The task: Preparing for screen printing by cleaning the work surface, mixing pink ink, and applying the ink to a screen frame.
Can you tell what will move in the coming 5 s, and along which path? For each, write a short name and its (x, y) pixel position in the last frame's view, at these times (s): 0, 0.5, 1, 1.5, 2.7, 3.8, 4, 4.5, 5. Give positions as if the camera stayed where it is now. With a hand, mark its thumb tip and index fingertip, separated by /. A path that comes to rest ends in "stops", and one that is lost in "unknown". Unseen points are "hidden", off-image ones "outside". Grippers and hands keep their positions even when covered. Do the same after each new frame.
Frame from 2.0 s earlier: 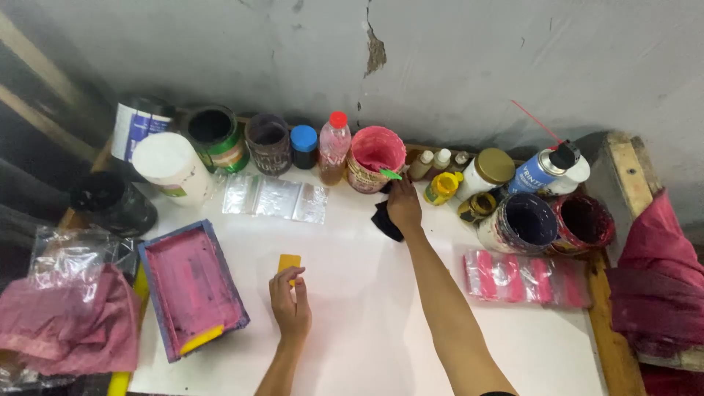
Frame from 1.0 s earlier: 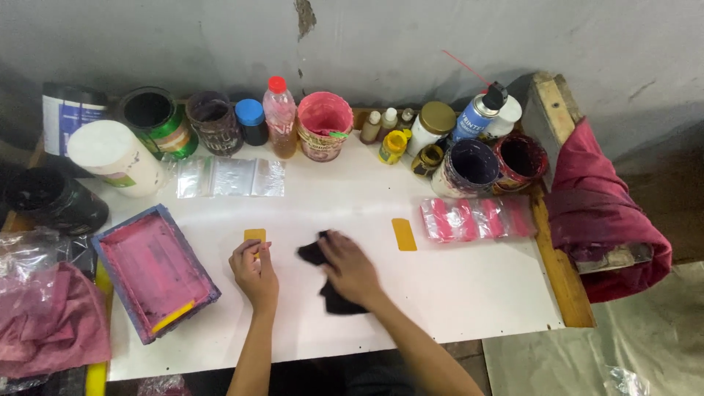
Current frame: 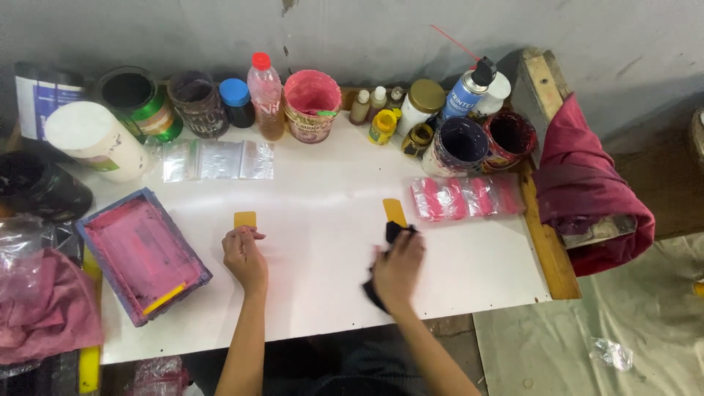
black wiping cloth: (385, 267) (354, 284) (296, 270) (267, 325) (349, 212) (327, 236) (334, 200) (347, 223) (374, 193)
left hand: (243, 229)/(262, 240) (239, 232)/(259, 237) (265, 225)/(269, 228) (283, 220)/(281, 222) (266, 219)/(258, 213) (279, 223)/(257, 206) stops
right hand: (376, 249)/(406, 232) (361, 284)/(353, 261) (281, 259)/(292, 230) (244, 321)/(265, 311) (348, 195)/(368, 179) (311, 226)/(317, 199) (324, 186)/(332, 164) (333, 211)/(353, 186) (367, 179)/(385, 160)

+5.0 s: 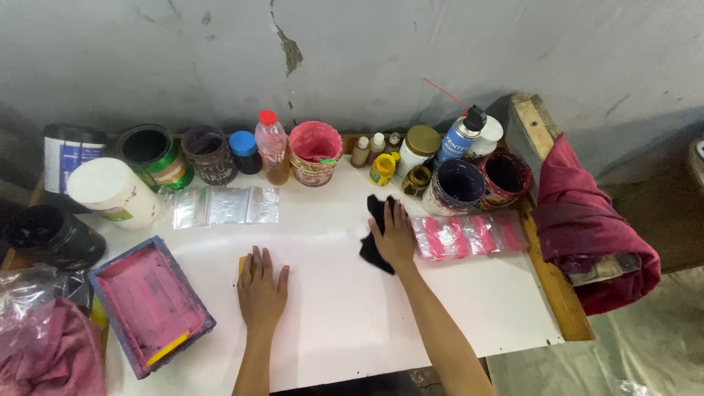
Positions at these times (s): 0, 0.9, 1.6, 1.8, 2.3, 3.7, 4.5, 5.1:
black wiping cloth: (377, 234) (378, 315) (425, 317) (353, 321) (424, 306) (431, 309) stops
open jar of pink ink: (315, 153) (315, 153) (315, 153) (315, 153) (315, 153) (317, 225) (306, 251) (305, 252)
green-handled spatula: (323, 161) (323, 161) (323, 161) (323, 161) (323, 161) (323, 242) (312, 271) (311, 273)
left hand: (285, 269)/(264, 250) (287, 267)/(267, 251) (287, 268)/(269, 253) (286, 271)/(272, 256) (295, 257)/(289, 246) (342, 249)/(300, 219) (338, 272)/(288, 243) (337, 274)/(286, 246)
right hand: (371, 220)/(387, 202) (353, 292)/(384, 264) (424, 290)/(449, 281) (338, 303)/(345, 275) (427, 285)/(417, 274) (332, 302)/(339, 271) (329, 309)/(344, 275) (327, 309)/(343, 275)

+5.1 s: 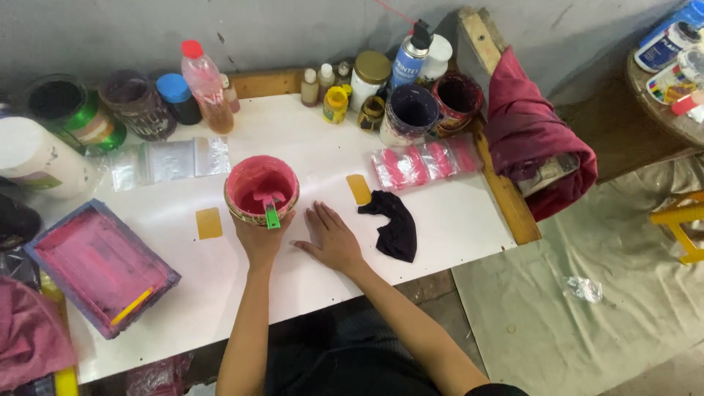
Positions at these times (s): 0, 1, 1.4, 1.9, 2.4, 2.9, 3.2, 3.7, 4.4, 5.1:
open jar of pink ink: (262, 192) (296, 204) (296, 206) (299, 210) (297, 209) (304, 211) (307, 211) (300, 209) (307, 209) (307, 209)
green-handled spatula: (271, 211) (306, 228) (310, 225) (317, 225) (340, 212) (337, 224) (341, 207) (324, 234) (338, 211) (339, 222)
left hand: (298, 209)/(241, 188) (303, 207)/(268, 180) (296, 217)/(265, 191) (304, 225)/(275, 199) (304, 218)/(271, 199) (308, 222)/(285, 201) (311, 220)/(293, 200) (307, 218)/(279, 199) (314, 223)/(293, 199) (312, 219)/(294, 199)
right hand: (294, 245)/(307, 213) (310, 251)/(298, 230) (320, 245)/(313, 257) (328, 238)/(330, 260) (374, 200)/(360, 196) (352, 233)/(356, 231) (357, 216)/(364, 218) (344, 238)/(339, 251) (359, 223)/(367, 230) (353, 231)/(362, 235)

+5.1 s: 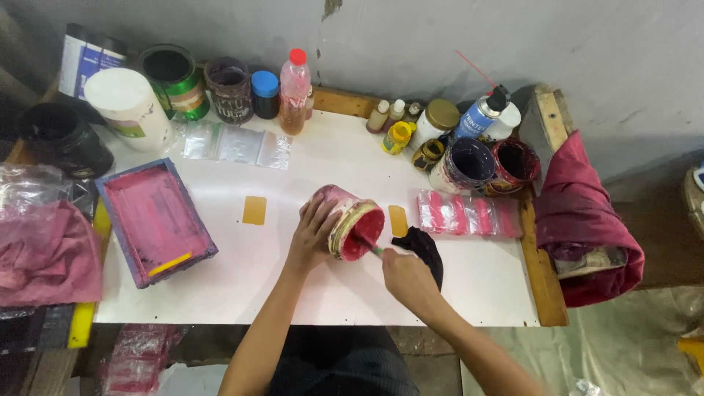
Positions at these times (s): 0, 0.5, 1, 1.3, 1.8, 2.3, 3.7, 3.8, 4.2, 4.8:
open jar of pink ink: (349, 224) (336, 215) (343, 220) (341, 221) (343, 223) (343, 221) (333, 217) stops
green-handled spatula: (373, 246) (350, 230) (374, 219) (363, 209) (351, 197) (361, 205) (365, 209) (361, 216) (359, 230) (370, 218)
left hand: (350, 235)/(342, 211) (344, 229)/(315, 191) (347, 232)/(329, 202) (352, 245)/(324, 196) (357, 256)/(330, 193) (343, 246)/(327, 202) (333, 223)/(318, 200) (332, 222)/(320, 200) (333, 226)/(323, 203) (331, 221)/(328, 203)
right hand: (383, 259)/(390, 266) (367, 242)/(353, 248) (387, 223)/(393, 233) (383, 216)/(382, 220) (376, 197)/(372, 199) (385, 207)/(372, 205) (390, 219)/(380, 213) (388, 227)/(378, 220) (382, 241)/(376, 238) (391, 233)/(387, 226)

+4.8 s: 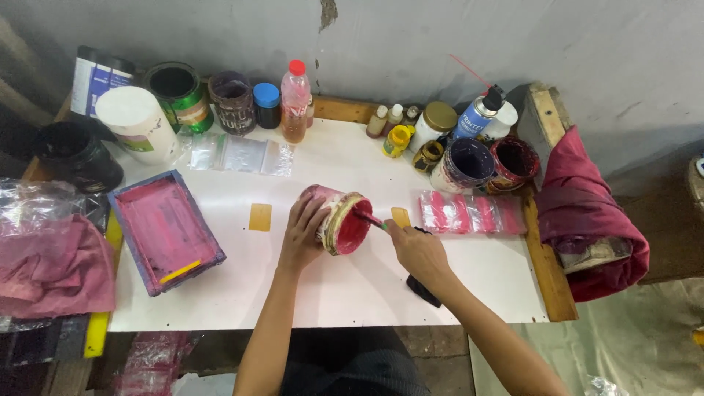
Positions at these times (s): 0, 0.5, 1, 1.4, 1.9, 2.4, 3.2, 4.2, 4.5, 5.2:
green-handled spatula: (374, 221) (376, 226) (371, 229) (365, 235) (359, 249) (364, 258) (389, 226) (366, 256) (383, 232) (359, 248)
left hand: (336, 225)/(332, 207) (335, 225)/(330, 207) (335, 227)/(329, 207) (337, 228)/(328, 206) (336, 224)/(315, 199) (337, 228)/(305, 198) (335, 223)/(323, 204) (334, 224)/(328, 205) (334, 226)/(328, 207) (342, 229)/(321, 202)
right hand: (395, 234)/(391, 228) (396, 239)/(393, 235) (392, 244)/(387, 235) (388, 247)/(384, 242) (381, 271)/(375, 260) (394, 284)/(388, 265) (418, 244)/(411, 237) (386, 263)/(376, 267) (401, 244)/(399, 244) (377, 257)/(364, 264)

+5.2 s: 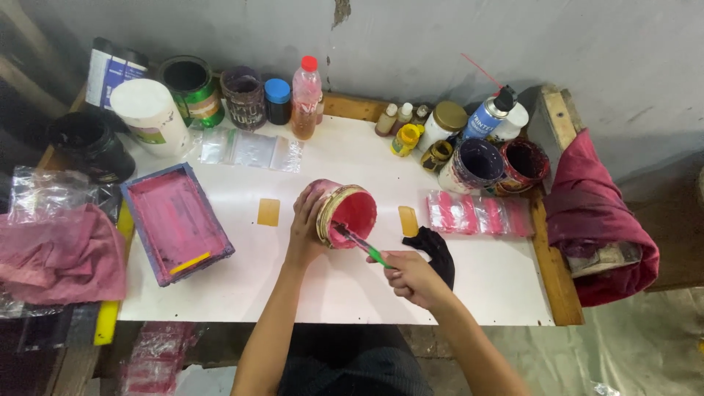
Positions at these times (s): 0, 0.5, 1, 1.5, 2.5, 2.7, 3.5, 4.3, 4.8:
open jar of pink ink: (342, 215) (346, 215) (339, 215) (344, 219) (352, 224) (350, 224) (340, 217) (347, 220) (339, 197)
green-handled spatula: (364, 245) (361, 235) (344, 245) (367, 224) (373, 244) (365, 250) (363, 238) (374, 212) (366, 166)
left hand: (348, 226)/(329, 198) (352, 234)/(321, 197) (354, 234)/(321, 197) (351, 238)/(327, 198) (357, 240)/(342, 206) (353, 240)/(333, 205) (358, 240)/(317, 194) (370, 247)/(341, 197) (369, 219)/(328, 172)
right hand: (383, 255)/(370, 261) (376, 247)/(375, 241) (369, 261)/(355, 253) (383, 241)/(378, 234) (385, 257)/(391, 260) (380, 257)/(375, 266) (384, 263)/(382, 251) (380, 216)/(389, 196) (412, 254)/(415, 238)

